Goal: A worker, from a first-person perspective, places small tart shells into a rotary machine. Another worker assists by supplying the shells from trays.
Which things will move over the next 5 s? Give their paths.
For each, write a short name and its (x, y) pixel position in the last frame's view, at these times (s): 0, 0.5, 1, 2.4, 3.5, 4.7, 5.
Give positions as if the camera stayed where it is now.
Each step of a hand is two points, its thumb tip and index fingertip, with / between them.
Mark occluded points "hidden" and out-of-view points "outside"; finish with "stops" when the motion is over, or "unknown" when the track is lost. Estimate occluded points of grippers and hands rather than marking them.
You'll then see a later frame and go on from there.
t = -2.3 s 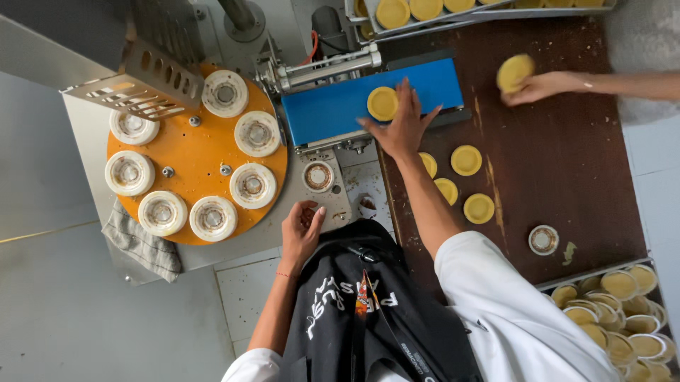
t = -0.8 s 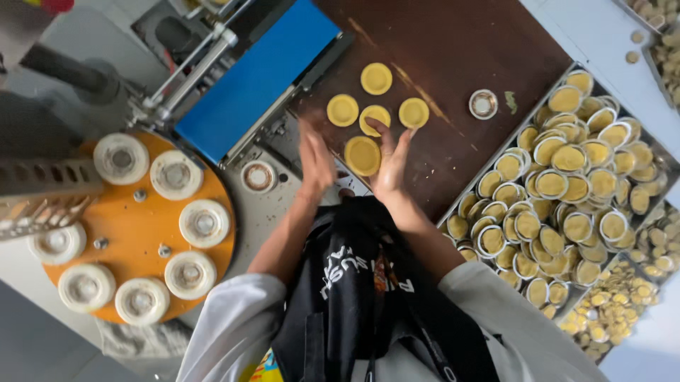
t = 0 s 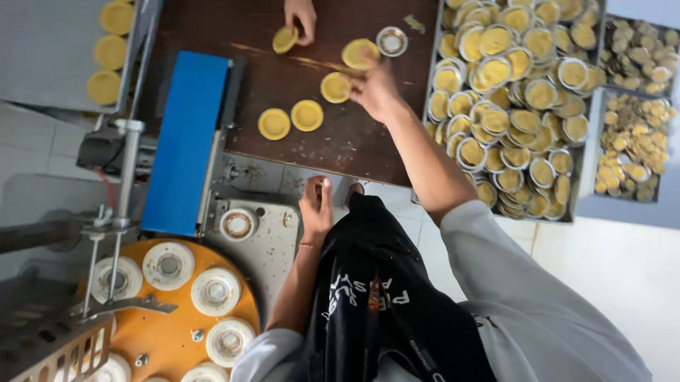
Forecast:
yellow pressed tart shell: (359, 54) (364, 40) (364, 40) hidden hidden hidden hidden
stack of dough-filled metal tart tins: hidden hidden hidden (385, 157) (228, 362) (218, 370) outside
left hand: (326, 188)/(329, 192) (395, 172)/(387, 171) (482, 115)/(468, 108) (377, 180)/(370, 152) outside outside outside
right hand: (365, 57)/(363, 60) (470, 71)/(485, 45) (473, 66)/(469, 1) (369, 149)/(376, 135) (227, 350)/(212, 340) (238, 370)/(206, 344) outside

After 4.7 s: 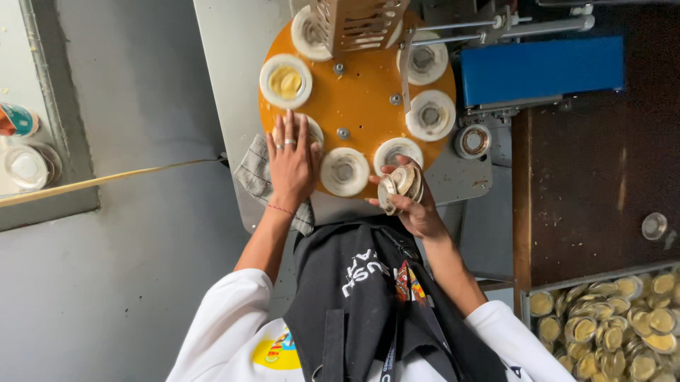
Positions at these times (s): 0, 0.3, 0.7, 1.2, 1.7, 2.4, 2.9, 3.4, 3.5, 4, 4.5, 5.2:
stack of dough-filled metal tart tins: (402, 188) (333, 168) (354, 173) (381, 183) (365, 175) (413, 148) (415, 151) hidden hidden hidden hidden hidden
left hand: (316, 149)/(306, 122) (295, 114)/(286, 85) (325, 162)/(303, 123) (331, 162)/(312, 130) (329, 163)/(310, 136) (340, 180)/(325, 148) (356, 198)/(336, 165) (361, 194)/(349, 157) (367, 203)/(357, 162) (432, 222)/(419, 176) (569, 358)/(616, 330) (561, 344)/(588, 325)
right hand: (393, 204)/(401, 163) (314, 190)/(334, 147) (339, 187)/(348, 147) (367, 200)/(366, 180) (343, 196)/(359, 159) (400, 148)/(413, 137) (434, 173)/(434, 156) (416, 147)/(424, 127) (402, 148)/(418, 130) (562, 279)/(577, 276) (582, 381)/outside outside

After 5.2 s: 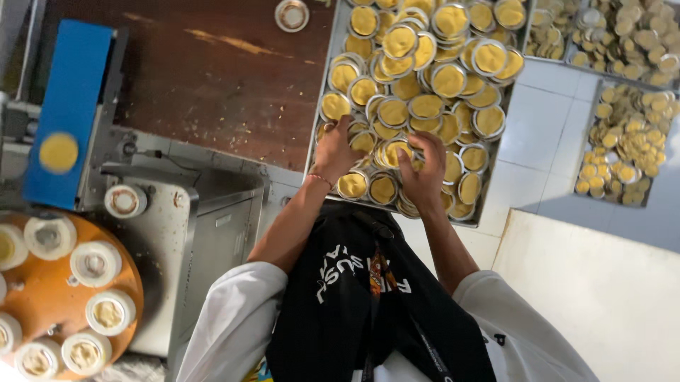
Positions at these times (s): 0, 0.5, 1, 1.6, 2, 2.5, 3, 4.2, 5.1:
stack of dough-filled metal tart tins: (402, 156) (369, 123) (337, 157) (222, 223) (135, 285) (118, 325) (103, 290) (58, 295) (115, 263)
left hand: (367, 164)/(354, 127) (368, 129)/(367, 122) (353, 179)/(314, 130) (212, 276)/(201, 271) (114, 344)/(87, 336) (105, 354)/(83, 344) (59, 370)/(40, 365) (139, 334)/(99, 328) (108, 294)/(67, 310)
right hand: (400, 155)/(410, 144) (404, 127)/(367, 114) (368, 143)/(326, 139) (231, 208)/(201, 211) (137, 268)/(115, 278) (144, 300)/(132, 309) (96, 280)/(91, 290) (67, 316)/(42, 288) (98, 251)/(106, 260)

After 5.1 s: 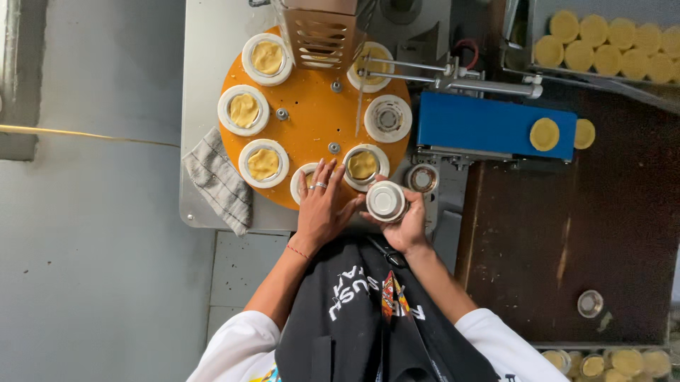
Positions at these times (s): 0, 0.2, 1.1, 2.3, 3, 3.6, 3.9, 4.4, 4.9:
stack of dough-filled metal tart tins: (386, 201) (387, 201) (419, 186) (414, 199) (386, 122) hidden hidden hidden hidden
left hand: (362, 209)/(344, 173) (354, 213)/(335, 179) (350, 217)/(327, 182) (423, 223)/(418, 200) (358, 218)/(335, 186) (367, 232)/(369, 181) (379, 226)/(374, 178) (447, 277)/(453, 253) (468, 337)/(475, 317)
right hand: (405, 196)/(380, 183) (401, 197)/(384, 183) (415, 188)/(424, 169) (422, 196)/(412, 178) (380, 136)/(393, 103) (442, 272)/(470, 271) (531, 379)/outside outside outside

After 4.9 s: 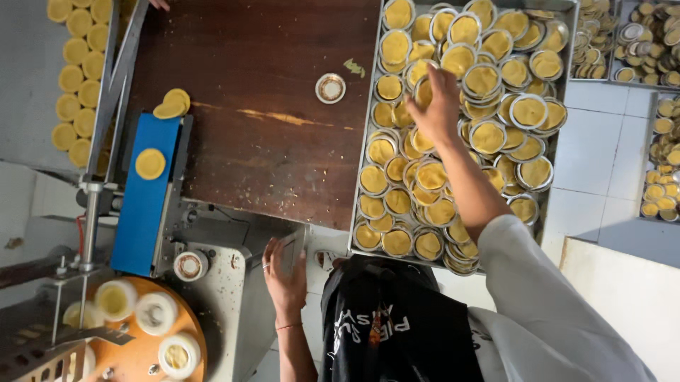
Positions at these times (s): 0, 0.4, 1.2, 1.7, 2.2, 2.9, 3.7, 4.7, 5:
stack of dough-filled metal tart tins: hidden hidden (378, 98) (375, 100) (301, 230) (212, 340) (142, 365) hidden hidden
left hand: (302, 260)/(287, 247) (317, 271)/(300, 260) (323, 268)/(305, 258) (322, 269)/(305, 259) (291, 286)/(264, 267) (197, 381)/outside outside (183, 336)/(148, 355) (184, 328)/(157, 338)
right hand: (405, 97)/(428, 66) (386, 121)/(401, 95) (365, 111)/(368, 81) (370, 115)/(367, 84) (308, 218)/(296, 216) (202, 333)/(201, 331) (155, 380)/(137, 371) (157, 315)/(136, 302) (148, 268)/(120, 242)

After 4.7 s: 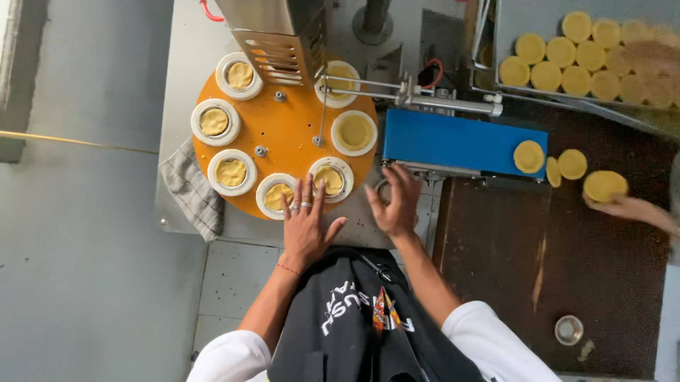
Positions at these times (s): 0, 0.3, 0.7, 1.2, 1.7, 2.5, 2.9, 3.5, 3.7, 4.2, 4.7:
yellow pressed tart shell: (354, 132) (354, 132) (448, 146) (358, 205) (382, 211) (398, 232) (429, 236) (530, 239) stops
yellow pressed tart shell: hidden hidden hidden hidden hidden (418, 127) (418, 127) (418, 127) (418, 127) (508, 218) (662, 290)
left hand: (348, 225)/(325, 187) (355, 224)/(337, 188) (342, 214)/(320, 185) (346, 204)/(357, 175) (353, 184)/(363, 172) (406, 248)/(423, 225) (402, 213)/(401, 198) (400, 228)/(394, 214) (393, 225)/(387, 213) (397, 203)/(407, 176) (457, 203)/(443, 192)
right hand: (368, 194)/(384, 174) (414, 175)/(450, 154) (428, 157)/(471, 145) (348, 241)/(385, 176) (430, 218)/(401, 189) (457, 243)/(445, 204) (441, 231)/(441, 225) (439, 189)/(497, 166) (442, 164)/(502, 151) (391, 239)/(425, 181) (502, 248)/(477, 206)

